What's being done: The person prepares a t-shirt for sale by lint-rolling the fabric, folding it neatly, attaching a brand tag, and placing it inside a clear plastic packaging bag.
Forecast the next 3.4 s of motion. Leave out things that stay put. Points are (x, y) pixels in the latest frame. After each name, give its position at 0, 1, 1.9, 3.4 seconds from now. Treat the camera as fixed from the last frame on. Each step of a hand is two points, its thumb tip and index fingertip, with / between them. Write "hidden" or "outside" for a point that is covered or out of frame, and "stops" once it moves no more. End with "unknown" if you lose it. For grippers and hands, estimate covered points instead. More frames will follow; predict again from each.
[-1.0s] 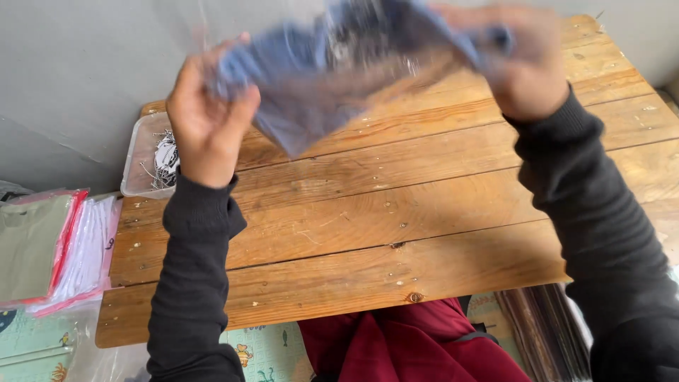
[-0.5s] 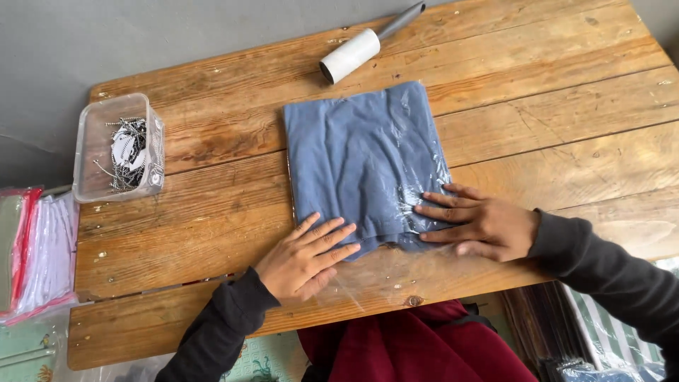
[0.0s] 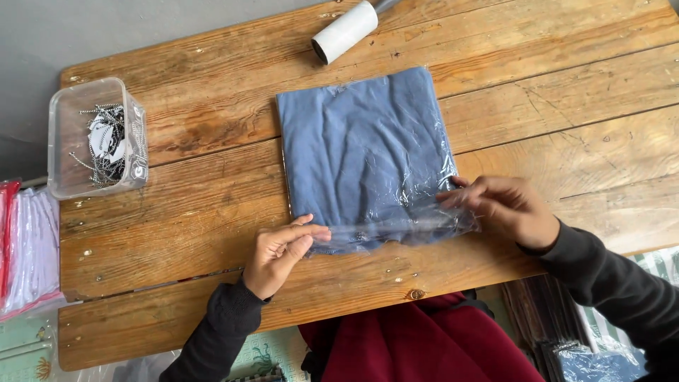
blue t-shirt in clear plastic bag: (367, 161) (369, 172) (364, 172) (511, 300)
left hand: (309, 240)/(324, 229) (311, 223)/(321, 226) (358, 268)/(351, 219) (416, 366)/(406, 361)
right hand: (473, 211)/(467, 215) (477, 175)/(478, 176) (445, 221)/(434, 184) outside/(616, 373)

